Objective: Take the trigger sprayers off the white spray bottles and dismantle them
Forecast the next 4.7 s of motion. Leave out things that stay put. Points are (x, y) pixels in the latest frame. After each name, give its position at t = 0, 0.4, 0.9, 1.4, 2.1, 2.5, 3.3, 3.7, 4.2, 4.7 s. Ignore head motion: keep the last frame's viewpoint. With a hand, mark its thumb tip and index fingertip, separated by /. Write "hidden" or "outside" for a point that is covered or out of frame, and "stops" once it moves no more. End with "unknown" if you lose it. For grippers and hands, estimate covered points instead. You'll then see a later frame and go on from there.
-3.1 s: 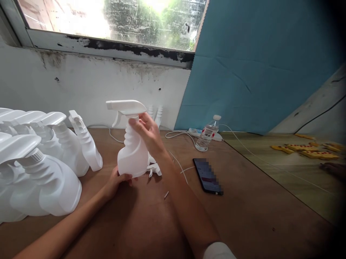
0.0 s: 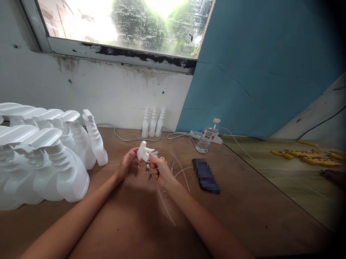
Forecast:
white trigger sprayer: (143, 152) (136, 154) (133, 155) (135, 158) (139, 160) (138, 160) (139, 162) (139, 162) (139, 162) (135, 160)
thin plastic dip tube: (163, 201) (175, 198) (184, 177) stops
small screwdriver: (172, 166) (171, 169) (170, 171) (180, 164) (153, 182) (152, 181) (153, 187) (151, 186) (154, 187) (150, 184)
left hand: (134, 152)/(141, 150) (138, 156)/(140, 157) (135, 153)/(136, 154) (138, 156)/(136, 158) (143, 158)/(139, 159) (142, 158)/(138, 160) (145, 160)/(139, 162) (144, 160)/(139, 163) (145, 161)/(140, 162) (140, 159)/(135, 164)
right hand: (147, 152)/(152, 162) (163, 153)/(159, 157) (176, 166)/(166, 165) (172, 160)/(175, 160) (149, 182)/(144, 178) (148, 180)/(142, 180) (150, 185)/(146, 188) (149, 186)/(146, 188) (152, 187)/(148, 189) (148, 185)/(143, 187)

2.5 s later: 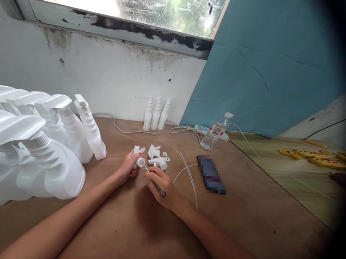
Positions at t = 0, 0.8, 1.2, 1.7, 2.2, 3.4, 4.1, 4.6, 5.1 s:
small screwdriver: (156, 183) (156, 189) (154, 188) (157, 189) (152, 186) (155, 186) (162, 183) (166, 181) (170, 165)
left hand: (144, 154)/(139, 156) (147, 157)/(140, 158) (146, 157)/(140, 159) (147, 158)/(141, 158) (141, 155)/(136, 160) (144, 156)/(139, 158) (146, 159)/(142, 167) (148, 159)/(143, 167) (147, 156)/(141, 156)
right hand: (150, 180)/(143, 179) (152, 185)/(147, 188) (151, 186)/(147, 188) (154, 187)/(150, 190) (150, 185)/(144, 187) (152, 186)/(150, 190) (155, 180)/(149, 185) (160, 180)/(153, 184) (173, 161)/(170, 163)

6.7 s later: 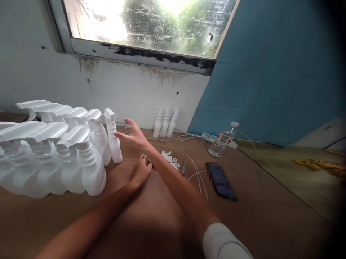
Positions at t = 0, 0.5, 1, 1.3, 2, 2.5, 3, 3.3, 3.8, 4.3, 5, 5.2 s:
small screwdriver: (184, 168) (184, 168) (184, 168) (184, 168) (184, 168) (184, 168) (184, 168) (184, 168) (184, 168) (184, 168) (186, 168) (195, 167)
white plastic bottle: (115, 143) (139, 136) (156, 148) (160, 155) (147, 163) (141, 128) (148, 121) (151, 122) (154, 122) stops
white trigger sprayer: (109, 115) (159, 116) (178, 117) (187, 117) (241, 109) (249, 126) (211, 151) (204, 151) (198, 154) (162, 163) (150, 158) (151, 161)
thin plastic dip tube: hidden hidden hidden hidden (203, 132) (228, 168) (212, 190) (206, 185) (205, 206) (217, 222) (202, 173) (202, 173)
left hand: (151, 162)/(153, 155) (148, 156)/(149, 152) (157, 160)/(151, 152) (153, 161)/(150, 155) (146, 160)/(145, 170) (142, 140)/(140, 140) (147, 133)/(145, 131) (152, 133)/(148, 131) (150, 134)/(148, 131) (162, 170)/(165, 159) (154, 153)/(153, 157) (157, 155)/(153, 158)
right hand: (116, 133)/(122, 120) (148, 121)/(153, 120) (170, 119)/(174, 124) (176, 122)/(171, 121) (228, 114)/(211, 104) (244, 131)/(236, 130) (204, 151)/(207, 158) (200, 153)/(199, 154) (197, 157)/(198, 151) (165, 167)/(164, 164) (189, 165)/(185, 166) (188, 162)/(188, 163)

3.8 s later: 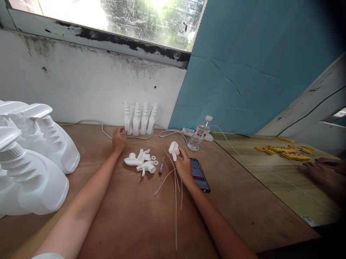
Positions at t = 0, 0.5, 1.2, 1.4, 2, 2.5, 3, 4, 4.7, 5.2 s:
small screwdriver: (162, 165) (162, 165) (162, 165) (169, 164) (150, 179) (147, 182) (146, 184) (150, 173) (146, 183) (171, 165)
white trigger sprayer: (174, 150) (132, 165) (118, 158) (120, 160) (124, 160) (125, 160) (123, 159) (127, 162) (123, 160) (112, 152)
thin plastic dip tube: (176, 205) (175, 233) (166, 174) stops
left hand: (126, 131)/(125, 129) (134, 171)/(136, 159) (125, 154)/(125, 158) (129, 155)/(127, 158) (133, 156)/(126, 160) (133, 156)/(126, 161) (131, 157)/(125, 163) (136, 159)/(132, 162) (129, 154)/(125, 158) (119, 150)/(111, 148)
right hand: (174, 153)/(175, 147) (138, 168)/(137, 164) (166, 162)/(162, 163) (163, 160)/(163, 161) (144, 178)/(140, 178) (141, 178)/(136, 180) (143, 179)/(135, 179) (147, 170)/(141, 174) (142, 182)/(135, 176) (166, 157)/(161, 164)

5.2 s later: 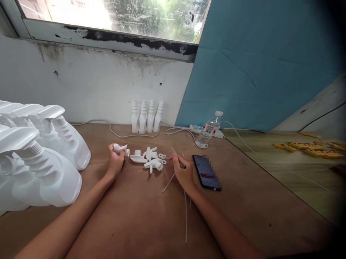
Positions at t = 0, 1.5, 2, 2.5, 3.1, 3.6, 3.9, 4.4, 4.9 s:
small screwdriver: (179, 163) (54, 148) (166, 102) (164, 109) (158, 109) (157, 103) (157, 97) (253, 93) (270, 92)
white plastic bottle: (58, 178) (35, 192) (128, 142) (136, 143) (133, 144) (130, 143) (126, 141) (131, 140) (111, 114)
white trigger sprayer: (18, 139) (22, 142) (156, 88) (153, 104) (144, 98) (142, 98) (145, 94) (338, 58) outside
thin plastic dip tube: hidden hidden hidden hidden hidden hidden hidden (195, 107) (194, 128)
right hand: (174, 155)/(169, 162) outside/(44, 148) (144, 98)/(156, 98) (142, 103)/(154, 114) (141, 109)/(149, 106) (140, 110)/(145, 108) (144, 104)/(144, 103) (278, 79)/(273, 64) (300, 75)/(275, 63)

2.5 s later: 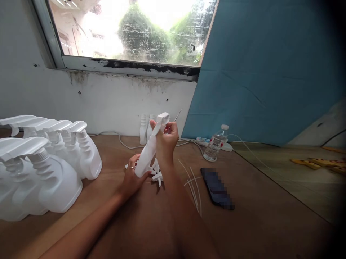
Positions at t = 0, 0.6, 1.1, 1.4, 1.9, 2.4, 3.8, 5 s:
small screwdriver: (172, 125) (167, 125) (166, 120) (166, 116) (245, 118) (259, 117) (187, 123) (165, 136)
white plastic bottle: (147, 155) (146, 156) (145, 155) (144, 153) (144, 152) (125, 128) (137, 121) (137, 121)
white trigger sprayer: (162, 120) (154, 115) (153, 115) (156, 113) (300, 99) (313, 93) (185, 104) (132, 120)
thin plastic dip tube: hidden hidden hidden hidden (199, 126) (199, 143) (173, 150) (178, 160)
left hand: (149, 170)/(141, 155) (146, 171)/(143, 165) (146, 170)/(142, 162) (143, 169)/(140, 162) (141, 165)/(136, 157) (127, 141)/(121, 138) (129, 143)/(128, 137) (139, 113)/(136, 117)
right hand: (153, 120)/(163, 129) (152, 125)/(159, 122) (151, 127)/(155, 124) (156, 122)/(155, 120) (262, 109)/(257, 98) (280, 106)/(258, 97) (187, 110)/(190, 124) (156, 127)/(156, 130)

